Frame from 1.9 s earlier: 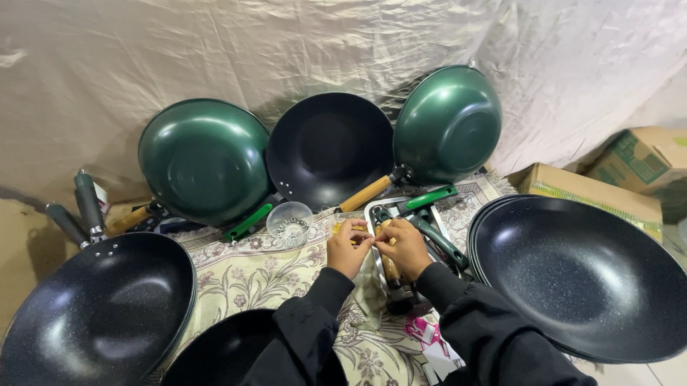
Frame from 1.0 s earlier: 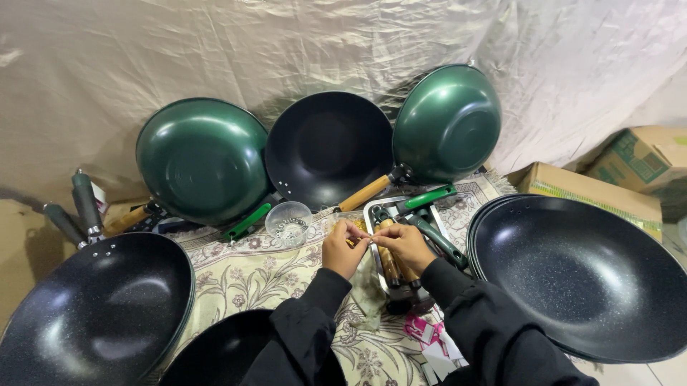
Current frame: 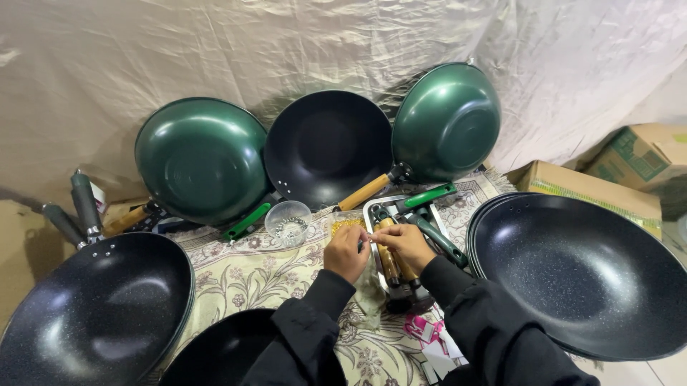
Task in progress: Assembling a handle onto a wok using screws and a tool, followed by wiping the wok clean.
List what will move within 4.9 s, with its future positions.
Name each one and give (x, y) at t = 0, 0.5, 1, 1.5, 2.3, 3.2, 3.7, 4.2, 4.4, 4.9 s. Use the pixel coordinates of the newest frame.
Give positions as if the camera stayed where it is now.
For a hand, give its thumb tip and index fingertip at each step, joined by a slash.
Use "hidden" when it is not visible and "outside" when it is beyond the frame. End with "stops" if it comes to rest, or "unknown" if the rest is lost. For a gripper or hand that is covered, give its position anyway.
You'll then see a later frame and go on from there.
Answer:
black speckled wok with dark handle: (253, 361) (253, 361) (253, 361) (253, 361) (255, 360) (269, 338) (275, 335) stops
pale green cleaning cloth: (368, 297) (368, 297) (368, 297) (368, 297) (368, 297) (376, 305) (392, 267) (399, 231) (391, 231) (352, 264)
left hand: (365, 241)/(362, 242) (367, 241)/(368, 247) (372, 241)/(363, 239) (369, 239)/(357, 234) (360, 273)/(345, 247) (376, 256)/(365, 242) (367, 267)/(355, 257) (358, 281)/(349, 265) (357, 281)/(349, 268) (357, 282)/(345, 271)
right hand: (372, 239)/(374, 237) (372, 239)/(373, 237) (375, 237)/(374, 235) (374, 238)/(374, 236) (385, 238)/(383, 232) (368, 286)/(372, 275) (397, 240)/(397, 238) (413, 222)/(408, 218) (403, 228)/(397, 221) (354, 276)/(342, 264)

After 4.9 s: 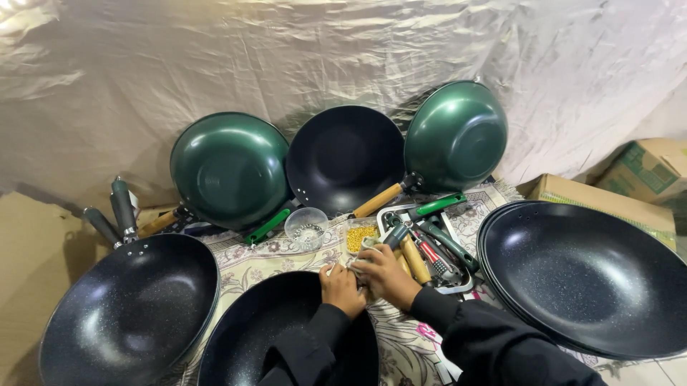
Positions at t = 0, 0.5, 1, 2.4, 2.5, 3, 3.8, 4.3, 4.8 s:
black speckled wok with dark handle: (287, 339) (287, 338) (288, 340) (300, 335) (314, 330) (335, 318) stops
pale green cleaning cloth: (363, 261) (389, 231) (368, 259) (395, 241) (404, 237) (423, 223) (373, 269) (352, 351) (332, 256)
left hand: (366, 286)/(355, 276) (366, 284)/(359, 272) (365, 285)/(357, 275) (379, 281)/(367, 261) (364, 274)/(353, 251) (291, 273)/(297, 245) (286, 274)/(297, 245) (288, 275)/(297, 243) (304, 259)/(298, 245)
right hand: (364, 278)/(352, 266) (398, 248)/(386, 236) (380, 268)/(369, 262) (410, 253)/(390, 241) (417, 246)/(398, 235) (422, 247)/(411, 237) (381, 275)/(377, 273) (360, 358)/(361, 350) (351, 266)/(336, 252)

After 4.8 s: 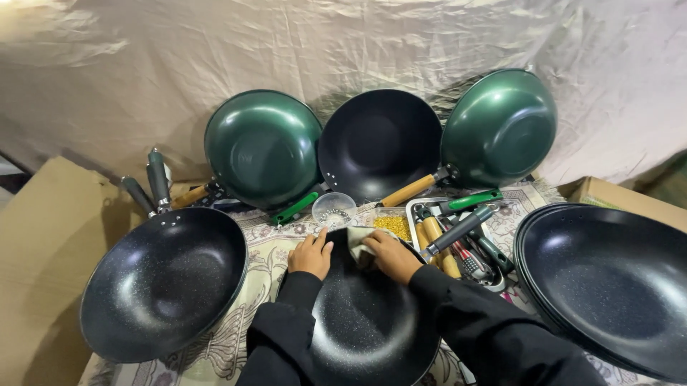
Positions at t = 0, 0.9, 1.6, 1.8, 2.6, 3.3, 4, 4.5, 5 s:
pale green cleaning cloth: (362, 244) (374, 358) (328, 276) (323, 318) (337, 286) (424, 295) (310, 315) (342, 348) (387, 315)
left hand: (330, 245)/(325, 231) (328, 246)/(323, 230) (327, 241)/(325, 234) (343, 267)/(351, 246) (329, 288)/(331, 273) (435, 296)/(422, 287) (295, 315)/(309, 304) (325, 352)/(343, 343) (378, 312)/(396, 305)
right hand: (378, 256)/(363, 241) (383, 352)/(382, 352) (336, 301)/(315, 275) (340, 325)/(327, 322) (453, 246)/(440, 232) (453, 246)/(442, 236) stops

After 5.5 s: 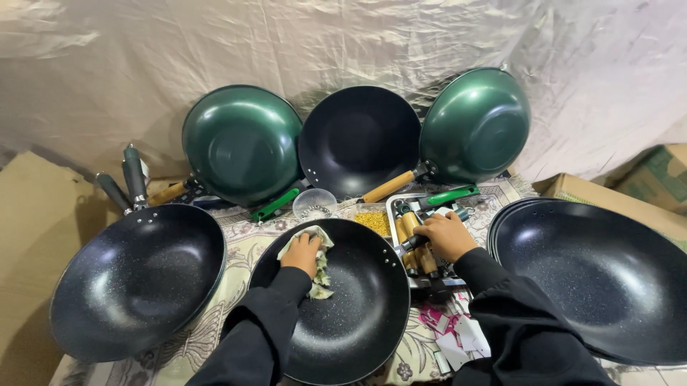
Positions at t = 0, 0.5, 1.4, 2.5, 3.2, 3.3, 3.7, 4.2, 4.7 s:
pale green cleaning cloth: (312, 258) (365, 265) (316, 274) (317, 269) (318, 269) (318, 270) (319, 271) (335, 274) (321, 260)
left hand: (312, 260)/(318, 242) (369, 254)/(367, 250) (325, 273)/(324, 270) (318, 279)/(326, 269) (318, 280)/(326, 270) (319, 280)/(327, 270) (319, 282)/(329, 270) (339, 289)/(344, 270) (325, 263)/(318, 245)

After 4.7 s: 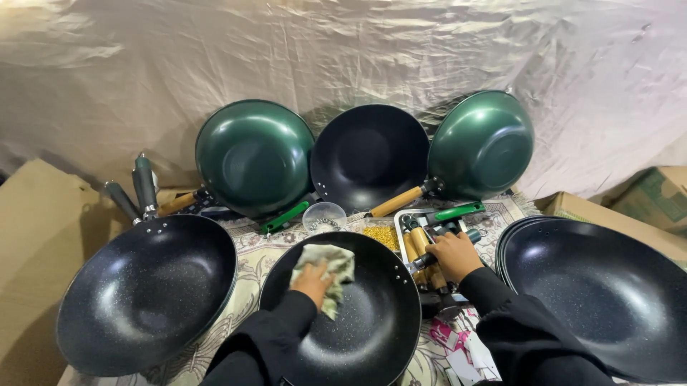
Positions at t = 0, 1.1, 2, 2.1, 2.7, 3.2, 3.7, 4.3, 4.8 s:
pale green cleaning cloth: (327, 273) (332, 289) (331, 289) (331, 290) (330, 289) (332, 289) (331, 290) (367, 279) (301, 292)
left hand: (332, 277)/(325, 259) (332, 319)/(338, 291) (332, 321)/(338, 292) (332, 321)/(338, 292) (331, 321)/(338, 291) (331, 321)/(340, 290) (332, 322)/(338, 291) (379, 305)/(379, 277) (308, 325)/(300, 297)

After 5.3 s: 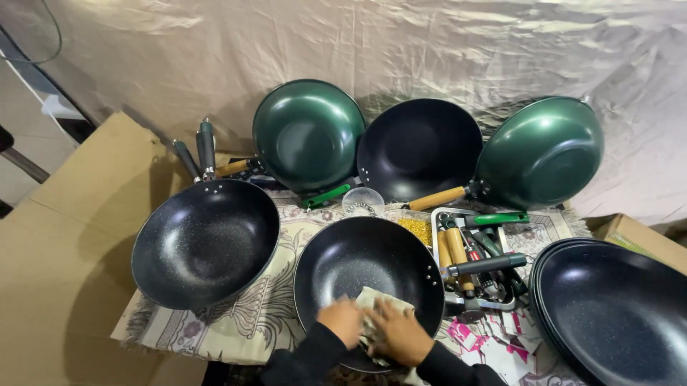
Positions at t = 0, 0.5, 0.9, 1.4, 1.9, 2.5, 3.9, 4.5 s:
pale green cleaning cloth: (382, 316) (337, 315) (357, 247) (358, 312) (375, 331) (376, 293) (399, 310) (496, 254)
left hand: (352, 323)/(354, 318) (320, 279)/(306, 254) (326, 291)/(320, 266) (323, 292)/(317, 267) (321, 293)/(316, 267) (320, 294)/(315, 270) (317, 292)/(314, 278) (319, 292)/(314, 278)
right hand: (371, 351)/(366, 307) (327, 342)/(315, 314) (370, 256)/(357, 233) (361, 323)/(358, 308) (390, 341)/(389, 331) (370, 303)/(374, 292) (415, 325)/(414, 319) (498, 266)/(512, 250)

